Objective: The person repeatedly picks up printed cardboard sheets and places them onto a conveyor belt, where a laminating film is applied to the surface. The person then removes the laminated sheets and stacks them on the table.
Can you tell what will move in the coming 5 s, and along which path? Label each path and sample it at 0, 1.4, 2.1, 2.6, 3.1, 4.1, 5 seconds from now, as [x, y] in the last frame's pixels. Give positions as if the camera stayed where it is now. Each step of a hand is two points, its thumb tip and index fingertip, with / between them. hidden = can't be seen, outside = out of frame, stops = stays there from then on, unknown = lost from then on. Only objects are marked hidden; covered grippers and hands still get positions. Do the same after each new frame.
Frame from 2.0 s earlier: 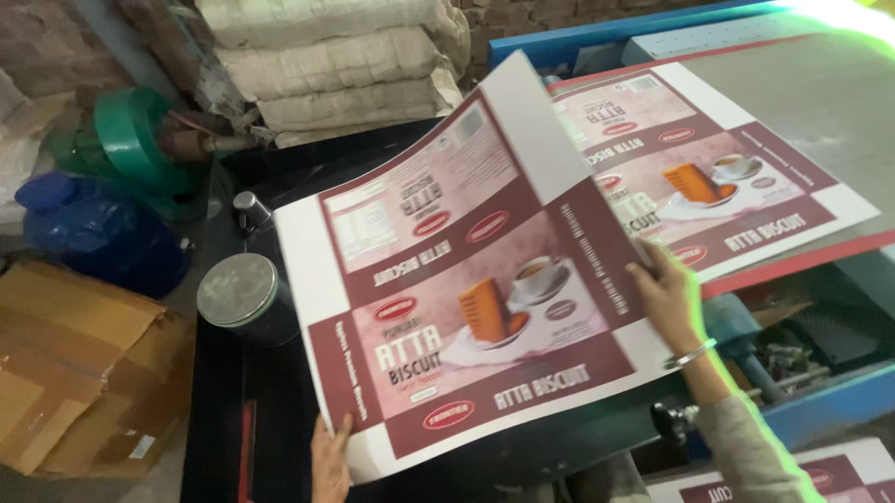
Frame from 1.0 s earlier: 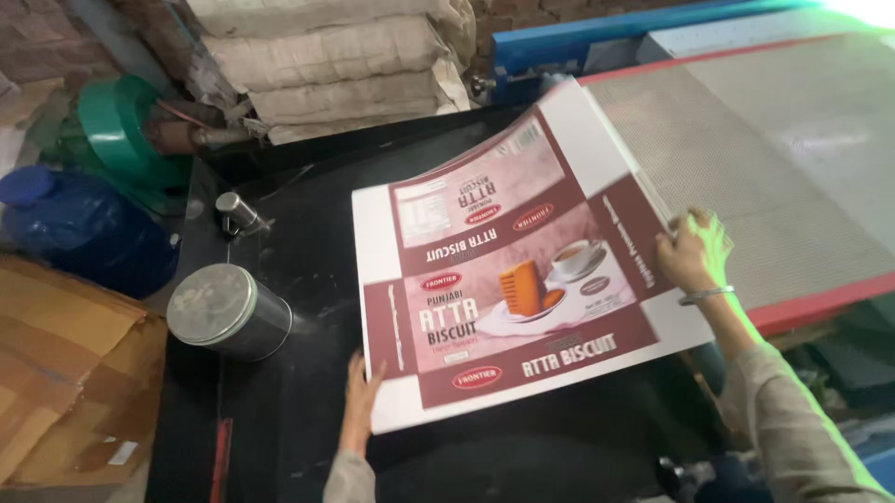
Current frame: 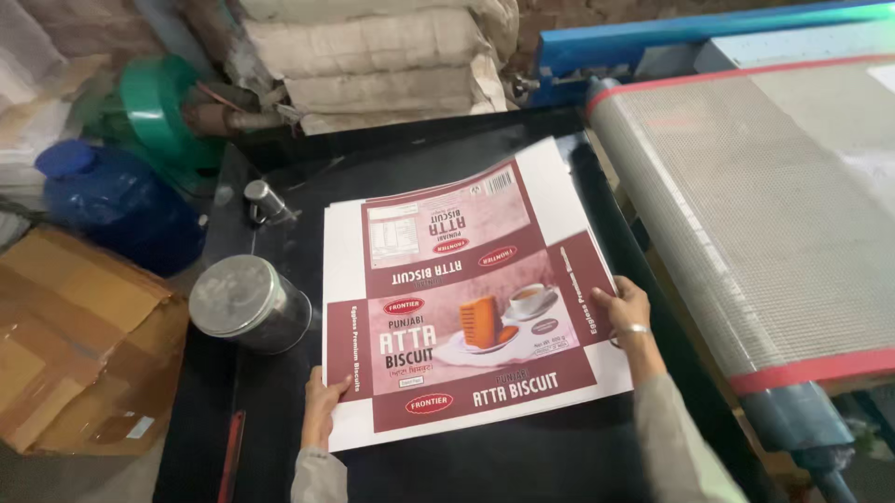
printed biscuit carton sheet: hidden [836, 172] [836, 172] [791, 204] [601, 232] [454, 308] [454, 310]
left hand: [351, 374]/[338, 368] [349, 387]/[324, 371] [419, 400]/[381, 382] [610, 364]/[616, 356] [433, 339]/[439, 332] [329, 464]/[329, 420] [338, 448]/[321, 420]
right hand: [593, 293]/[600, 284] [597, 348]/[619, 330] [586, 309]/[608, 285] [812, 263]/[851, 242] [643, 357]/[611, 306] [627, 414]/[579, 363] [618, 403]/[580, 358]

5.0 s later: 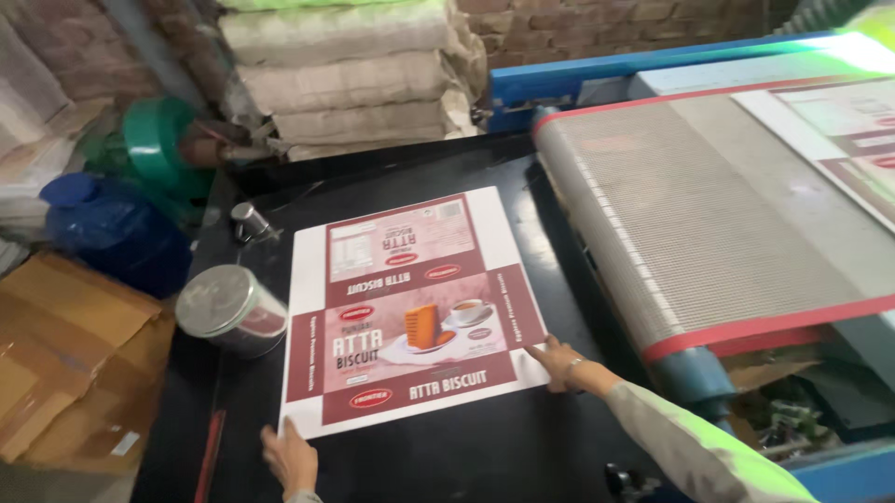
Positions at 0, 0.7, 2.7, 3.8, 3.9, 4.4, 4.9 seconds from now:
printed biscuit carton sheet: [408, 305] [427, 305] [427, 305] hidden hidden hidden hidden
printed biscuit carton sheet: [846, 140] [846, 140] [499, 237] [412, 299] [413, 300] [433, 302] [433, 302]
left hand: [302, 437]/[286, 411] [450, 411]/[426, 397] [357, 358]/[351, 350] [298, 443]/[286, 408] [315, 441]/[297, 408] [466, 407]/[434, 383] [441, 405]/[412, 393]
right hand: [558, 382]/[525, 345] [603, 289]/[599, 257] [590, 319]/[562, 282] [549, 376]/[538, 334] [553, 375]/[541, 332] [555, 348]/[546, 319] [579, 332]/[580, 312]

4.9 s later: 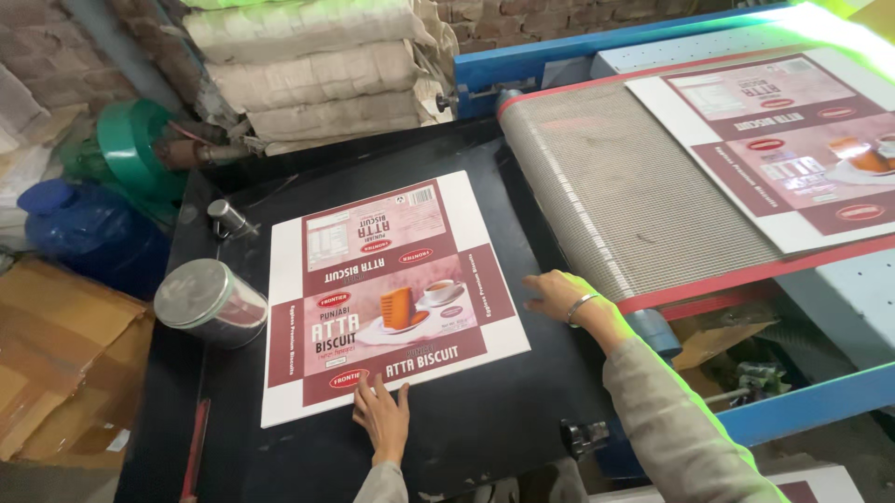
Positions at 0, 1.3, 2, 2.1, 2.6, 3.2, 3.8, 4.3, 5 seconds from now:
printed biscuit carton sheet: [797, 140] [797, 140] [459, 218] [396, 242] [375, 287] [379, 282] [390, 285] stops
left hand: [407, 385]/[379, 375] [487, 343]/[487, 338] [334, 320]/[333, 314] [287, 347]/[284, 339] [297, 416]/[267, 376] [288, 416]/[277, 383] [445, 376]/[417, 349] [429, 378]/[405, 362] [441, 377]/[426, 365]
right hand: [529, 306]/[531, 287] [521, 272]/[517, 259] [526, 300]/[503, 269] [506, 314]/[482, 288] [511, 363]/[497, 325] [510, 351]/[498, 300] [539, 292]/[536, 265] [542, 284]/[540, 263] [544, 278]/[541, 257]

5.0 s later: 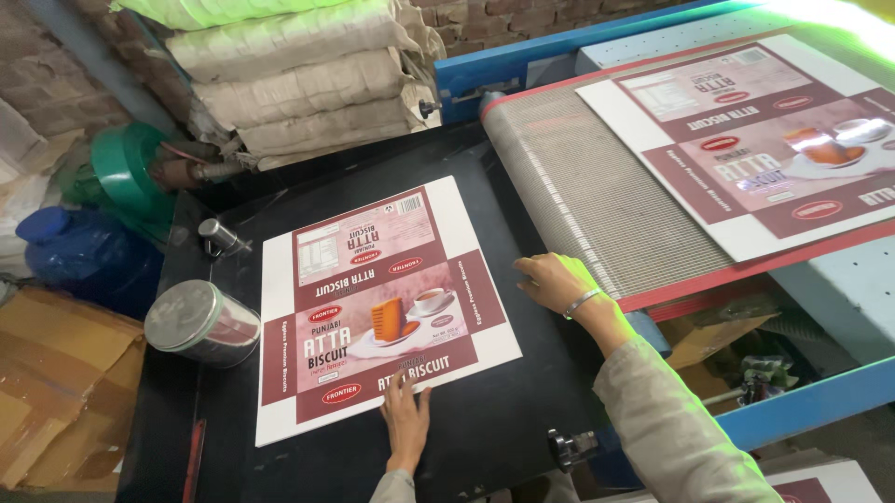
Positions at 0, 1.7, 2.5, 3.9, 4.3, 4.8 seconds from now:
printed biscuit carton sheet: [755, 133] [449, 220] [361, 296] [383, 302] stops
left hand: [428, 389]/[413, 377] [329, 335]/[328, 324] [284, 454]/[273, 411] [439, 383]/[422, 366] stops
right hand: [521, 286]/[517, 265] [528, 290]/[505, 261] [510, 367]/[492, 316] [529, 289]/[527, 273] stops

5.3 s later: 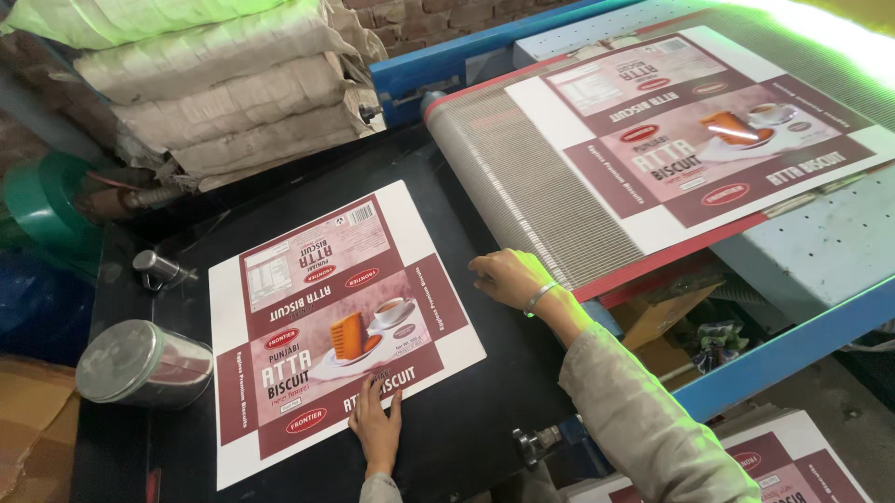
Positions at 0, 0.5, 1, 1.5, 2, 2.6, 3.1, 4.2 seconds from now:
printed biscuit carton sheet: [692, 126] [692, 126] [692, 126] [411, 240] [299, 325] [319, 317] [332, 318] [332, 318]
left hand: [398, 394]/[379, 381] [400, 390]/[381, 382] [455, 309]/[480, 315] [295, 389]/[300, 347] [233, 452]/[209, 450] [237, 478]/[221, 448] [344, 415]/[320, 386] [403, 400]/[385, 387]
right hand: [479, 284]/[474, 268] [476, 279]/[471, 266] [479, 262]/[478, 253] [483, 327]/[453, 275] [468, 379]/[431, 362] [471, 370]/[448, 328] [459, 306]/[453, 273] [492, 277]/[491, 267]

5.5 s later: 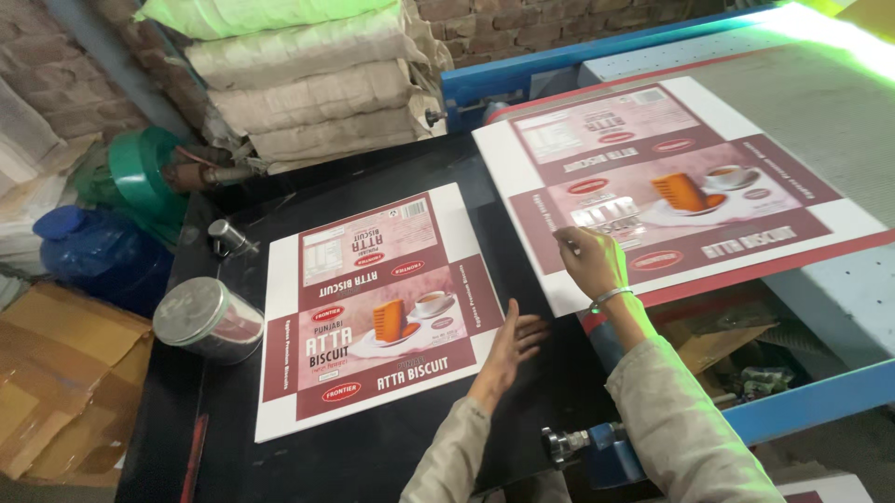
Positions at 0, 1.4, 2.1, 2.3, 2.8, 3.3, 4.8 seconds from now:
printed biscuit carton sheet: [650, 175] [368, 301] [376, 304] stops
printed biscuit carton sheet: hidden hidden [795, 120] [795, 120] [795, 120] [795, 120] [638, 186]
left hand: [510, 306]/[537, 318] [280, 423]/[258, 400] [370, 398]/[342, 360] [446, 371]/[425, 348] [450, 372]/[437, 363] [447, 372]/[435, 364] [537, 295]/[540, 289]
right hand: [558, 240]/[554, 232] [503, 375]/[488, 328] [507, 294]/[505, 265] [558, 259]/[560, 242] [564, 263]/[564, 254] [577, 255]/[576, 248] [560, 275]/[568, 231]

